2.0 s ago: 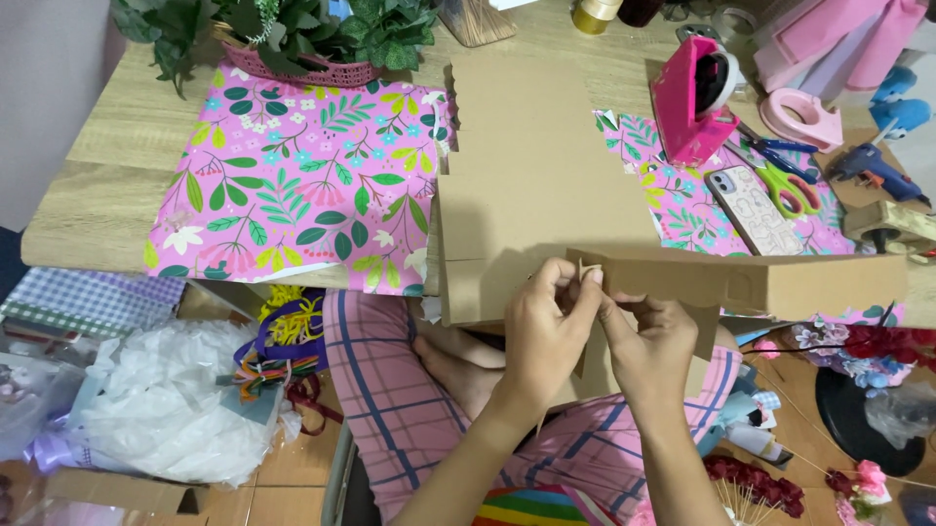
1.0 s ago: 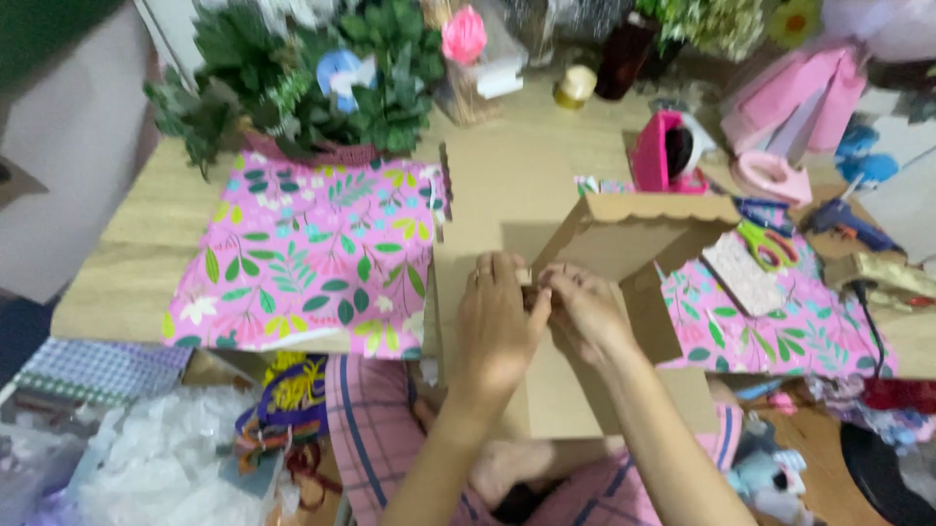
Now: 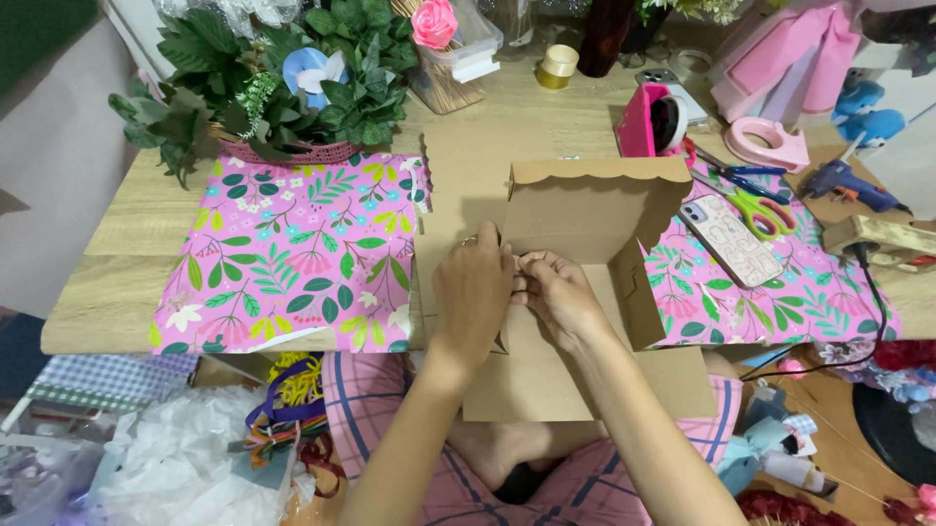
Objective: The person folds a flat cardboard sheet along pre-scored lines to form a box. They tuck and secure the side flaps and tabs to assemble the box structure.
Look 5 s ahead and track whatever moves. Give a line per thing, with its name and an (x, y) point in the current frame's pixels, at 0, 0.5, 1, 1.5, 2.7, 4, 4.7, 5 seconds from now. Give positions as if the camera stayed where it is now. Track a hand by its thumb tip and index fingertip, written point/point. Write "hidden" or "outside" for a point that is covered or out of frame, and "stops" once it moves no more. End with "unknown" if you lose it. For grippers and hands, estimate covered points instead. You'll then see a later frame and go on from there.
brown cardboard box with scalloped lid: (582, 278) (581, 280) (585, 275) (571, 279) (547, 279) (525, 284) (496, 278) (503, 273)
left hand: (503, 249)/(492, 248) (510, 263)/(502, 267) (516, 259)/(504, 262) (493, 266)/(493, 281) (454, 311)/(447, 287) (523, 410)/(542, 385) (530, 412)/(549, 398) (523, 411)/(547, 388)
right hand: (520, 263)/(515, 263) (522, 268)/(515, 269) (517, 264)/(508, 269) (525, 328)/(506, 302) (655, 321)/(659, 314) (621, 326)/(628, 336) (600, 327)/(611, 341) (609, 337)/(628, 325)

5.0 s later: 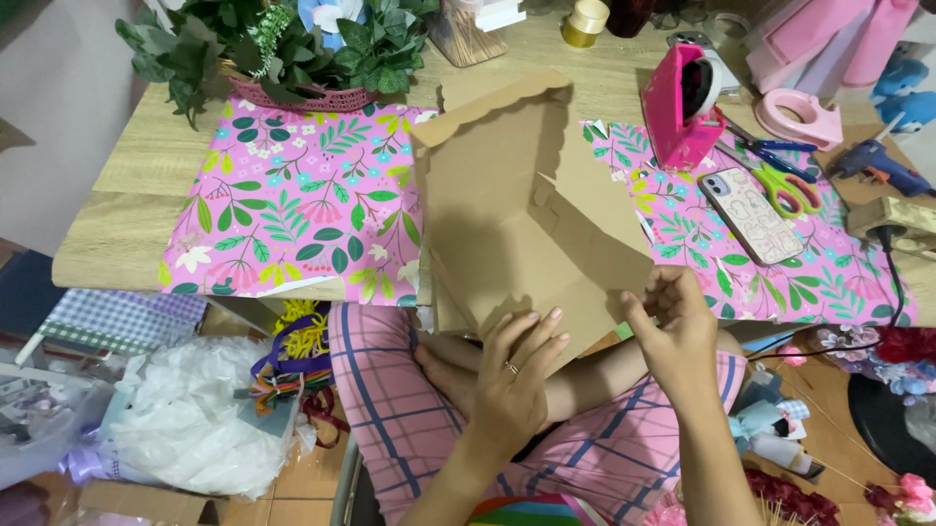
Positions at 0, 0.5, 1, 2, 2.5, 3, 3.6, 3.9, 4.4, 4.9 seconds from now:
brown cardboard box with scalloped lid: (526, 222) (551, 220) (547, 199) (531, 200) (538, 199) (536, 201) (553, 196) (559, 194) stops
left hand: (541, 356)/(565, 337) (558, 319)/(589, 279) (588, 266)/(578, 244) (587, 274)/(575, 255) (579, 268)/(575, 267) (576, 271)/(566, 277) (579, 285)/(582, 280) (583, 288)/(582, 285) stops
right hand: (627, 295)/(648, 284) (657, 284)/(670, 260) (646, 251)/(653, 245) (594, 262)/(583, 255) (591, 275)/(585, 284) (587, 276)/(588, 283) (597, 269)/(600, 284) (597, 270)/(601, 287) (592, 270)/(596, 286) (599, 268)/(600, 285)

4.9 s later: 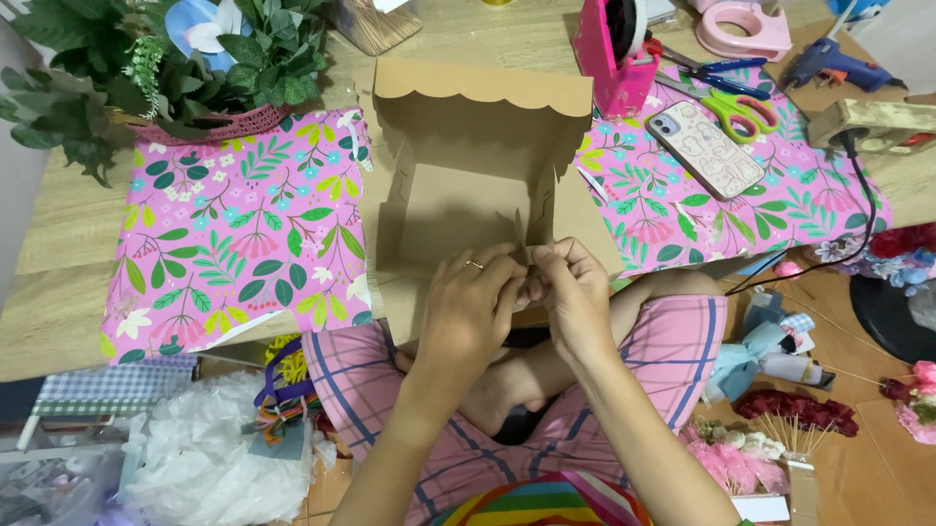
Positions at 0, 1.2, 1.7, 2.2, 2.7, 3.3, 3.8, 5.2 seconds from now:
brown cardboard box with scalloped lid: (474, 178) (457, 171) (456, 169) (476, 149) (477, 154) (498, 163) (531, 170) (542, 203)
left hand: (518, 278)/(520, 278) (517, 268)/(517, 265) (521, 266)/(519, 264) (514, 242)/(509, 249) (467, 205)/(459, 190) (406, 216)/(406, 202) (476, 264)/(477, 256) (499, 263)/(509, 274)
right hand: (535, 249)/(539, 266) (538, 252)/(535, 262) (529, 242)/(528, 252) (620, 339)/(601, 347) (688, 419)/(668, 426) (508, 267)/(481, 267) (505, 263)/(506, 265) (511, 285)/(512, 272)

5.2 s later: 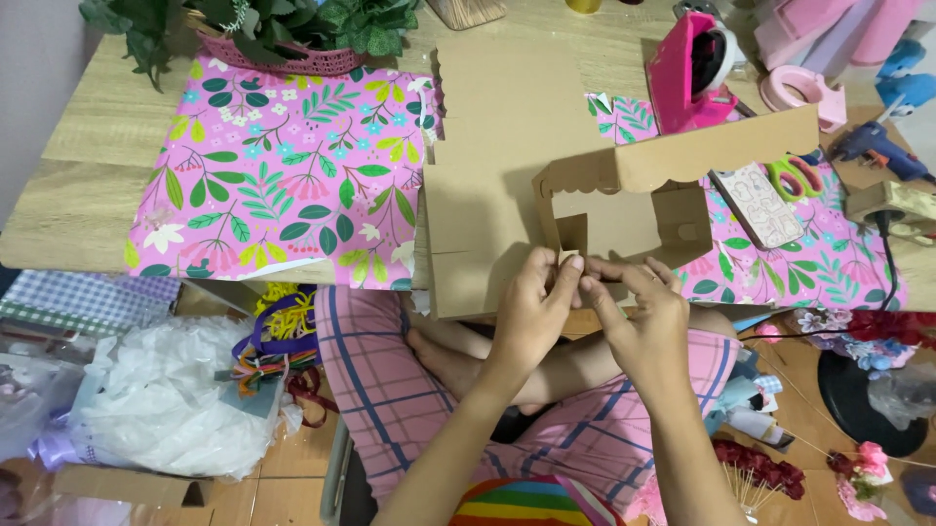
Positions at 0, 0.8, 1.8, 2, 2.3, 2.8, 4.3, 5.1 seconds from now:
brown cardboard box with scalloped lid: (632, 207) (642, 190) (618, 183) (620, 185) (627, 181) (618, 207) (606, 220) (595, 213)
left hand: (573, 257)/(573, 270) (571, 251)/(569, 271) (554, 198)/(531, 158) (548, 179)/(526, 120) (544, 122)/(606, 26) (548, 225)/(593, 187) (583, 284)/(573, 229) (638, 281)/(676, 213)
right hand: (581, 281)/(585, 268) (583, 275)/(576, 256) (548, 264)/(560, 263) (666, 217)/(676, 183) (722, 120)/(757, 37) (712, 216)/(714, 172) (686, 267)/(697, 243) (678, 271)/(692, 246)

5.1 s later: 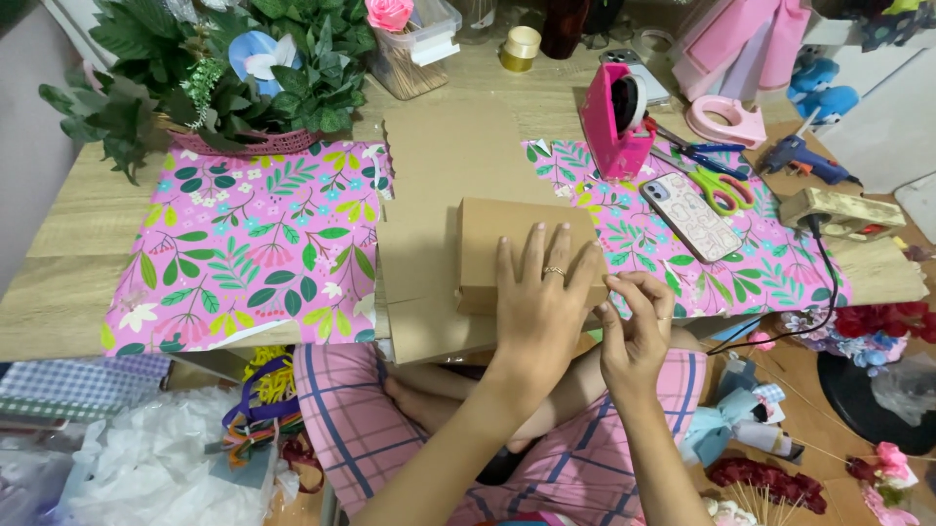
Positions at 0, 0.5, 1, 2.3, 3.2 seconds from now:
left hand: (578, 311)/(592, 247) (575, 306)/(595, 250) (588, 296)/(589, 238) (581, 307)/(588, 260) (475, 288)/(467, 238)
right hand: (609, 299)/(615, 275) (603, 301)/(622, 276) (603, 307)/(629, 278) (591, 303)/(598, 297) (591, 311)/(576, 242)

